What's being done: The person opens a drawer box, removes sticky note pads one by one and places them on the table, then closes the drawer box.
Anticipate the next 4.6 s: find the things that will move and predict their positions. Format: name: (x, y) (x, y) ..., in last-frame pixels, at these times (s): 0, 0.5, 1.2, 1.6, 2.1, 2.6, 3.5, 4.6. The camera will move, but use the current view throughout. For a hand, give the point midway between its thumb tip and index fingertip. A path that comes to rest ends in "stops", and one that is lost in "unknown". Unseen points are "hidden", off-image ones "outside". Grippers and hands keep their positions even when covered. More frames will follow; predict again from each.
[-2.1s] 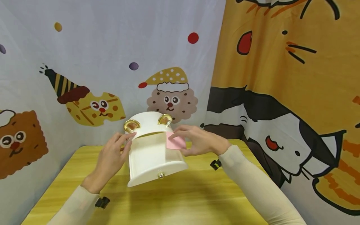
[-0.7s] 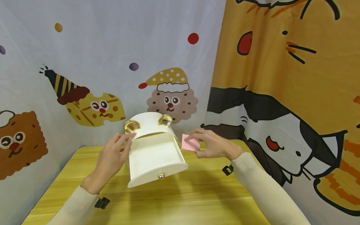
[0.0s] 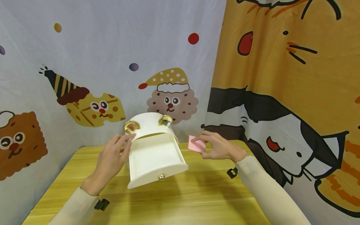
pink sticky note pad: (197, 144) (201, 145) (207, 147) (209, 147) (210, 148) (212, 149) (214, 151) (214, 155)
right hand: (198, 149) (202, 149) (208, 150) (210, 151) (211, 152) (212, 152) (215, 154) (215, 158)

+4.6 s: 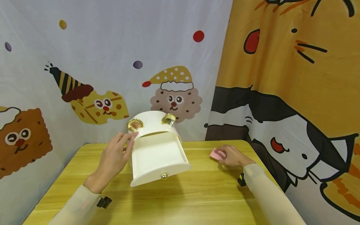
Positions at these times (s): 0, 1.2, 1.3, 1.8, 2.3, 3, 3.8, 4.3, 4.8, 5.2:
right hand: (218, 158) (218, 159) (218, 159) (217, 159) (219, 158) (213, 154) (204, 157) (197, 161) (188, 169) (180, 174)

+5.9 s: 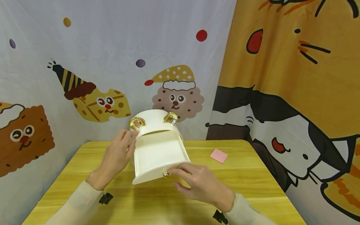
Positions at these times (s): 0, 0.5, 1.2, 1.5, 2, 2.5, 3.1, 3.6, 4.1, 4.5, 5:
white arched drawer with gold knob: (162, 168) (162, 168) (162, 168) (162, 167) (161, 163) (161, 155) (159, 148) (159, 143) (159, 140) stops
right hand: (171, 179) (167, 179) (167, 178) (167, 177) (166, 170) (164, 162) (161, 155) (160, 151) (158, 148) stops

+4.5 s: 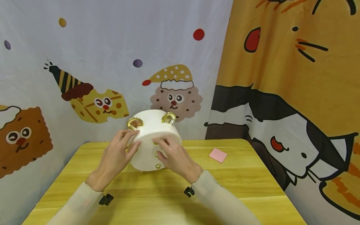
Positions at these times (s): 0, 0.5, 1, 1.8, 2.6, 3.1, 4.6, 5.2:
white rectangular drawer with gold knob: (155, 155) (155, 155) (155, 155) (155, 157) (157, 157) (156, 158) (157, 163) (158, 166)
right hand: (155, 147) (156, 148) (154, 156) (156, 158) (157, 159) (157, 161) (159, 171) (160, 176)

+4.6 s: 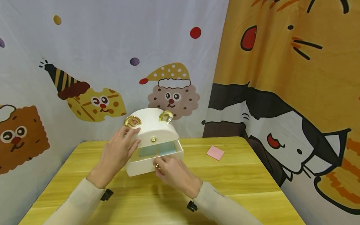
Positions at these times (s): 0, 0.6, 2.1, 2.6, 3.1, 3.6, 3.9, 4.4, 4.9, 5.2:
white rectangular drawer with gold knob: (155, 161) (155, 164) (156, 171) (156, 173) (157, 175) stops
right hand: (157, 169) (157, 174) (159, 182) (160, 185) (162, 187) (162, 190) (161, 190) (162, 187) (160, 179) (160, 169)

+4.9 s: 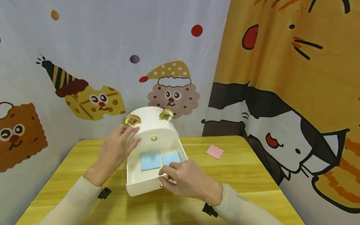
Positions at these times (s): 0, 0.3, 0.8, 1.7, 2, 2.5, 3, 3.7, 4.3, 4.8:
right hand: (161, 179) (161, 168) (158, 157) (145, 162) (145, 164) (144, 169) (146, 172) (148, 174) (147, 174) (146, 170)

